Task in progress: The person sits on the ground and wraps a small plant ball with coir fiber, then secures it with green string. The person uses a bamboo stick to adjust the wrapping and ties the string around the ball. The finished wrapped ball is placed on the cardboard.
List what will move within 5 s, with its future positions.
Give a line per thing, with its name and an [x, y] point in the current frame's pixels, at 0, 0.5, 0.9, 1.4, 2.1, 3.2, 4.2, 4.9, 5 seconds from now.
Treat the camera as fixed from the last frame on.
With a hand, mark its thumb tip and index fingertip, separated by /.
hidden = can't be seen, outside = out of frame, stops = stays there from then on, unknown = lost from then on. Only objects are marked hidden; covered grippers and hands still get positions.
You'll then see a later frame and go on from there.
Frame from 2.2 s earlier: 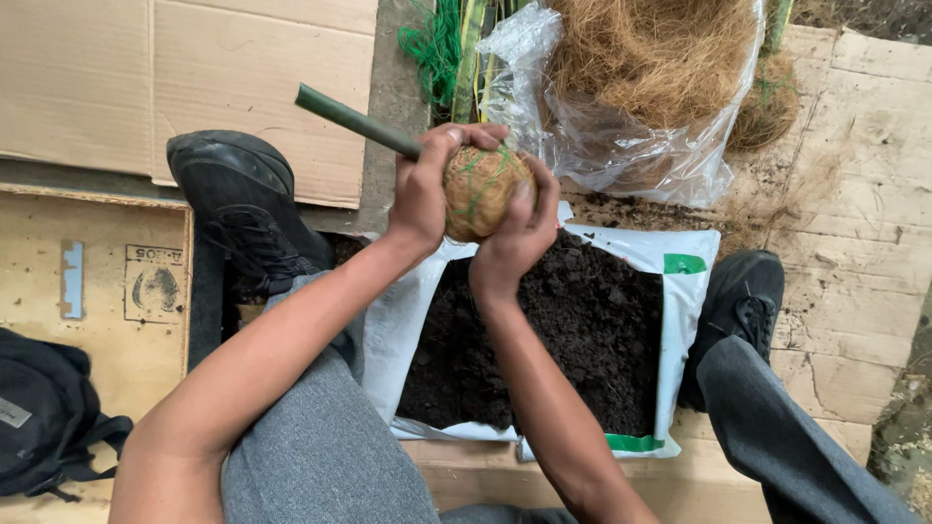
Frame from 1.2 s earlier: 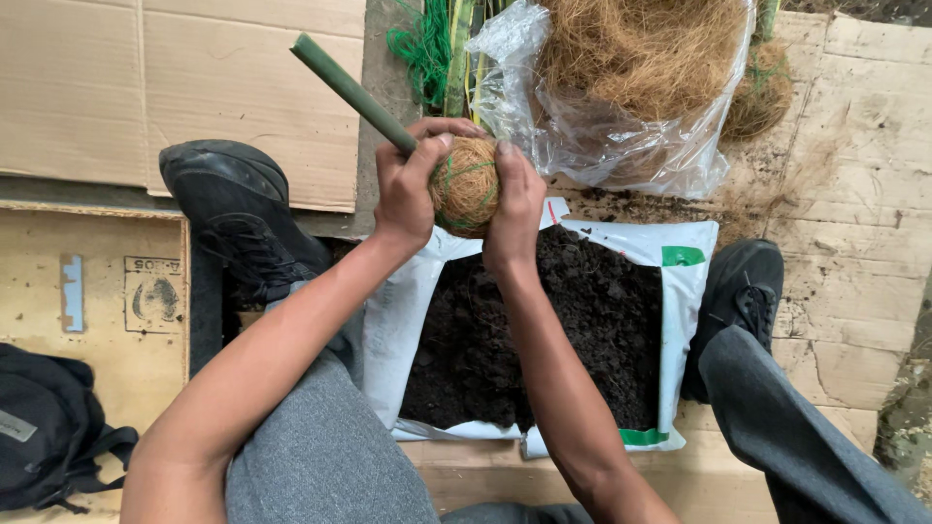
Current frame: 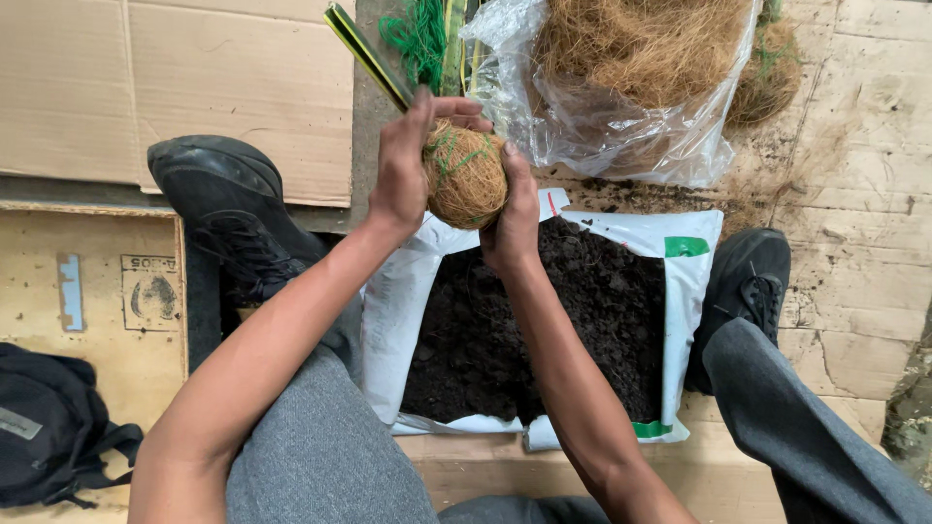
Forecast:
coir-wrapped plant ball with green string: [463, 175] [462, 187] [493, 185] [595, 161] [808, 173] [850, 104] [860, 83] [858, 93] [851, 88]
left hand: [429, 113]/[469, 116] [437, 131]/[460, 135] [485, 133]/[497, 117] [592, 101]/[603, 95] [819, 112]/[782, 127] [811, 147]/[808, 98] [813, 150]/[840, 96] [787, 142]/[809, 101] [776, 138]/[805, 94]
right hand: [516, 151]/[482, 143] [509, 192]/[512, 148] [539, 179]/[518, 157] [629, 209]/[648, 148] [783, 193]/[878, 174] [851, 116]/[882, 107] [847, 99]/[879, 91] [827, 116]/[890, 96] [828, 111]/[892, 91]

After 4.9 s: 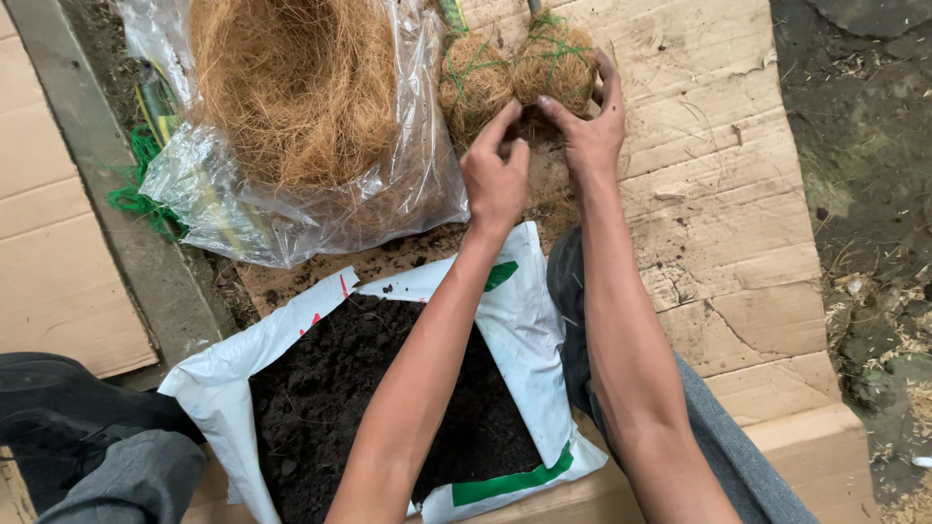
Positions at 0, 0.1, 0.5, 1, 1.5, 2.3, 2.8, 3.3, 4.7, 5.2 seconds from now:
coir-wrapped plant ball with green string: [553, 68] [552, 64] [536, 56] [540, 38] [540, 38] [535, 43] [535, 41] [526, 36] [448, 75] [448, 75]
left hand: [518, 141]/[511, 98] [507, 142]/[498, 96] [463, 110]/[477, 60] [456, 117]/[482, 50] [475, 136]/[479, 62] [519, 129]/[523, 70] [503, 116]/[513, 40] [507, 126]/[507, 44] [222, 243]/[212, 236] [244, 242]/[228, 240]
right hand: [540, 102]/[597, 52] [540, 96]/[598, 46] [519, 86]/[575, 36] [516, 81]/[592, 16] [517, 74]/[585, 14] [536, 83]/[570, 21] [534, 83]/[558, 26] [528, 91]/[544, 35] [252, 222]/[212, 180] [227, 185]/[240, 168]

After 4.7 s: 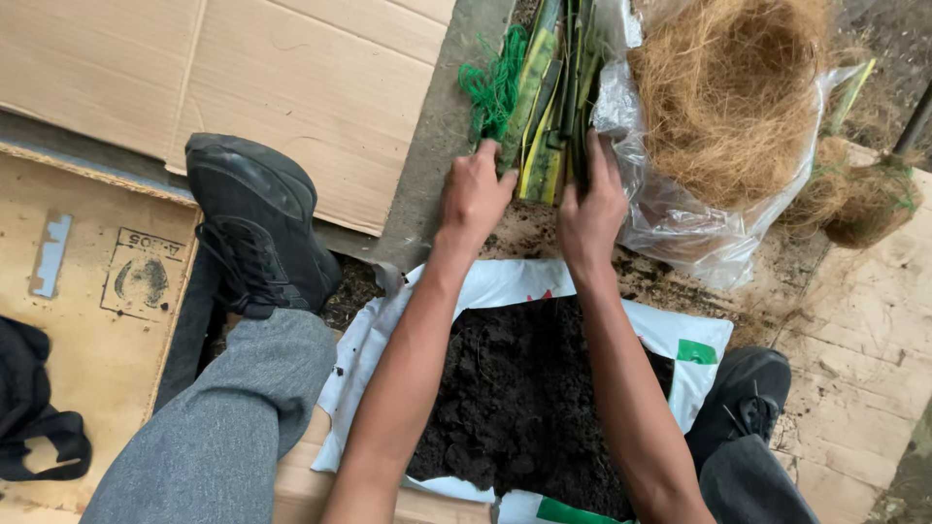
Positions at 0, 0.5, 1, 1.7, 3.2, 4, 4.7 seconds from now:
yellow-edged snake plant cutting: hidden hidden [532, 148] [577, 361] [616, 400] [625, 442] [656, 418]
left hand: [509, 170]/[497, 154] [527, 182]/[508, 169] [529, 186]/[521, 187] [573, 392]/[566, 387] [606, 428]/[594, 420] [625, 449]/[609, 439] [632, 464]/[616, 437]
right hand: [578, 181]/[598, 128] [559, 126]/[579, 119] [542, 203]/[572, 203] [561, 450]/[584, 440] [517, 467]/[546, 432] [504, 457]/[503, 429] [580, 464]/[581, 444]

